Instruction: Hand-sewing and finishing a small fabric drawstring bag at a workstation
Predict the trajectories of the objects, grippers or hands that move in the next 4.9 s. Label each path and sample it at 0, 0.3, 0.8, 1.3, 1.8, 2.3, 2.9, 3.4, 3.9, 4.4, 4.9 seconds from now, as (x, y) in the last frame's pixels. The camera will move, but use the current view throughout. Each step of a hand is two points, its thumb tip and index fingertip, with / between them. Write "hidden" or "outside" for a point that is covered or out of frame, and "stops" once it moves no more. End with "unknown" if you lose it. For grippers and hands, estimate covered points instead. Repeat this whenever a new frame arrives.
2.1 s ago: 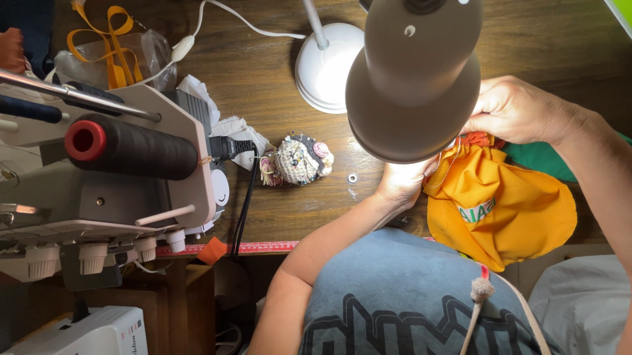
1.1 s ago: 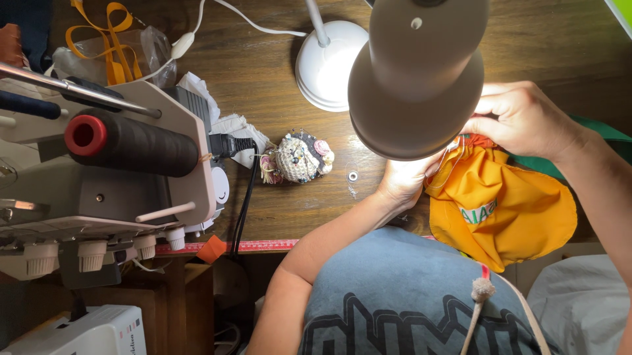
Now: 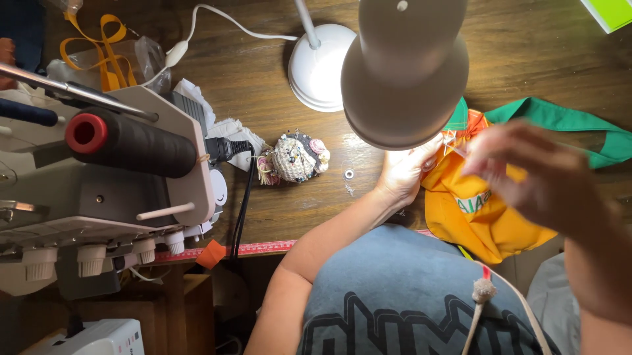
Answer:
sewing needle with white thread: (462, 154) (489, 68) (446, 142) (439, 166) (484, 256) (513, 215) (439, 142) (441, 141) (528, 251) (521, 298) (451, 137)
right hand: (471, 160)/(469, 171) (489, 54)/(500, 20) (448, 155)/(447, 134) (448, 170)/(439, 174) (522, 291)/(501, 289) (510, 228)/(530, 210) (443, 139)/(445, 139) (448, 132)/(450, 137) (559, 271)/(557, 288) outside (477, 126)/(460, 130)

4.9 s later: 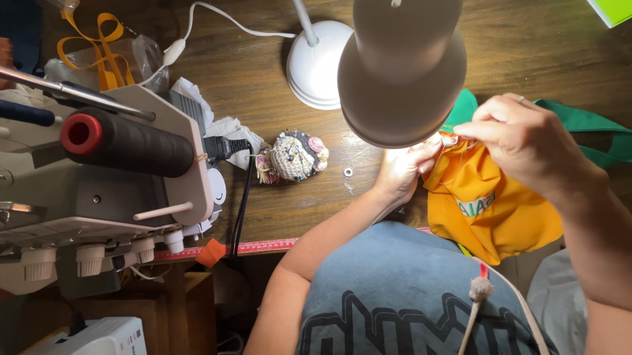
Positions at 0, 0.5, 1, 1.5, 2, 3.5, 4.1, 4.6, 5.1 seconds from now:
yellow drawstring bag with green straps: (489, 187) (488, 186) (488, 188) (489, 190) (492, 195) (495, 190) (498, 193) stops
sewing needle with white thread: (451, 134) (447, 136) (446, 137) (445, 140) (449, 153) hidden (443, 156) (454, 229) (464, 306)
left hand: (439, 142)/(435, 136) (437, 140)/(434, 133) (437, 140)/(434, 135) (441, 145)/(434, 145) (446, 154)/(441, 156) (439, 144)/(447, 142) (440, 144)/(436, 145) (441, 147)/(431, 150) (441, 141)/(432, 152)
right hand: (477, 123)/(460, 127) (473, 115)/(450, 129) (467, 114)/(449, 131) (451, 136)/(452, 137) (457, 153)/(452, 153) (454, 203)/(432, 190) (450, 176)/(437, 168) (485, 234)/(469, 231) (496, 312)/(487, 319)

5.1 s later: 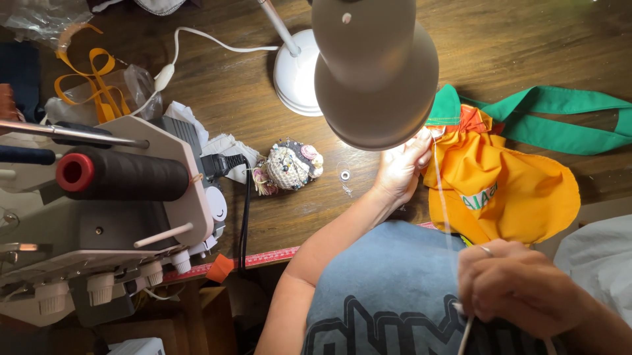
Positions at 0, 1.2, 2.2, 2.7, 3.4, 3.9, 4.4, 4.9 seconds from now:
yellow drawstring bag with green straps: (496, 177) (480, 185) (477, 186) (479, 186) (485, 182) stops
sewing needle with white thread: (458, 301) (436, 135) (435, 135) (437, 135) (461, 174) (512, 219) (503, 215) (492, 201)
left hand: (430, 135)/(422, 146) (428, 134)/(431, 135) (429, 136)/(428, 139) (428, 134)/(430, 135) (429, 133)/(433, 132) (427, 132)/(437, 139) (438, 147)/(425, 118) (428, 132)/(426, 128)
right hand: (488, 304)/(483, 311) (457, 120)/(450, 129) (456, 119)/(447, 125) (454, 124)/(445, 128) (528, 143)/(528, 128) (550, 189)/(583, 182) (544, 172)/(552, 171) (507, 180)/(515, 176)

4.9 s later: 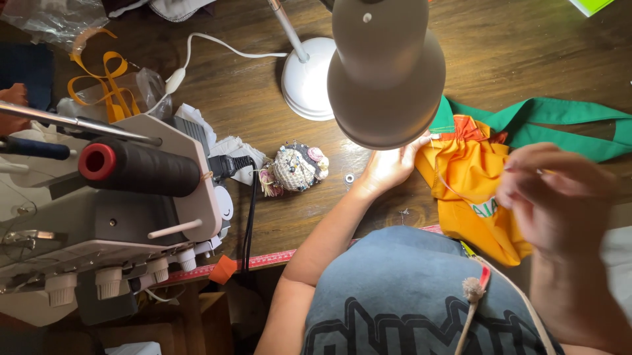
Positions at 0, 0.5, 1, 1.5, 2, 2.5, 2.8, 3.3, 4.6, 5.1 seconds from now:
yellow drawstring bag with green straps: (491, 182) (510, 186) (513, 187) (513, 186) (513, 185) (523, 183) (518, 182) (499, 181) (543, 183) (510, 186)
sewing needle with white thread: (497, 199) (431, 155) (433, 155) (436, 152) (436, 156) (435, 147) (456, 148) (508, 150) (450, 153) (567, 214)
left hand: (432, 136)/(430, 132) (430, 140)/(426, 138) (432, 138)/(431, 146) (431, 139)/(434, 151) (433, 143)/(435, 160) (433, 148)/(429, 159) (432, 147)/(427, 159) (429, 145)/(423, 158) (446, 160)/(441, 159) (439, 161)/(433, 164)
right hand: (512, 179)/(519, 175) (435, 156)/(436, 155) (437, 157)/(438, 154) (437, 154)/(440, 154) (441, 160)/(438, 161) (441, 143)/(445, 145) (457, 113)/(453, 121) (562, 126)/(559, 132) (456, 149)/(458, 148) (612, 214)/(593, 234)

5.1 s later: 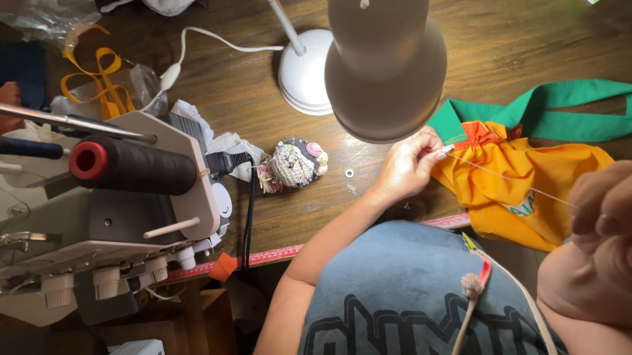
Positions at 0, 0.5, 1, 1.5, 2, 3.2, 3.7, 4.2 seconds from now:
yellow drawstring bag with green straps: (513, 177) (492, 176) stops
sewing needle with white thread: (575, 206) (491, 207) (406, 173) (409, 186) (410, 196) (363, 185) (484, 66) hidden
yellow-green thread snips: (469, 242) (469, 242) (486, 232) (498, 225) (442, 180) (430, 219) stops
left hand: (440, 153)/(435, 157) (447, 207)/(455, 207) (402, 188)/(406, 183) (406, 192)/(402, 193) (408, 202)/(405, 204) (339, 202)/(349, 202) (394, 151)/(394, 150) (403, 99)/(388, 79)
right hand: (622, 206)/(601, 226) (536, 222)/(519, 210) (420, 239)/(408, 240) (489, 247)/(502, 201) (436, 184)/(441, 199) (383, 178)/(372, 172) (457, 70)/(455, 66) (442, 83)/(449, 96)

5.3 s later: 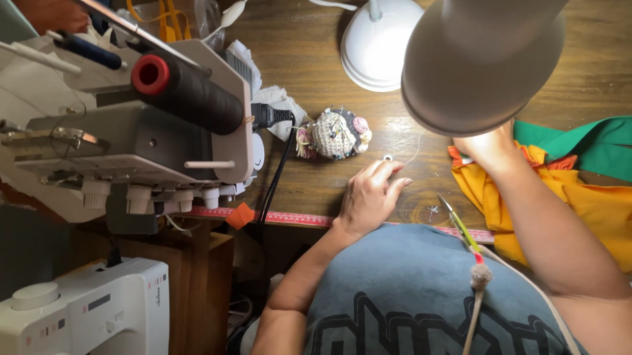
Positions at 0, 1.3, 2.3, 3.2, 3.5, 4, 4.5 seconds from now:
yellow drawstring bag with green straps: (563, 202) (563, 202) (563, 202) (563, 202) (563, 202) (563, 202) (596, 211)
sewing needle with white thread: hidden (418, 157) (419, 149) (362, 118) hidden hidden hidden
crocheted pincushion: (337, 134) (337, 134) (337, 134) (342, 133) (344, 124) (344, 104) (334, 108)
left hand: (407, 182)/(403, 167) (417, 164)/(421, 166) (422, 169)/(424, 164) (368, 146)/(336, 112) (368, 136)/(332, 106) (371, 133)/(350, 118) (481, 194)/(465, 137)
right hand: (467, 122)/(477, 133) (425, 167)/(424, 158) (430, 152)/(428, 148) (373, 120)/(378, 112) (367, 125)/(378, 93) (381, 150)/(387, 126) (515, 172)/(525, 160)

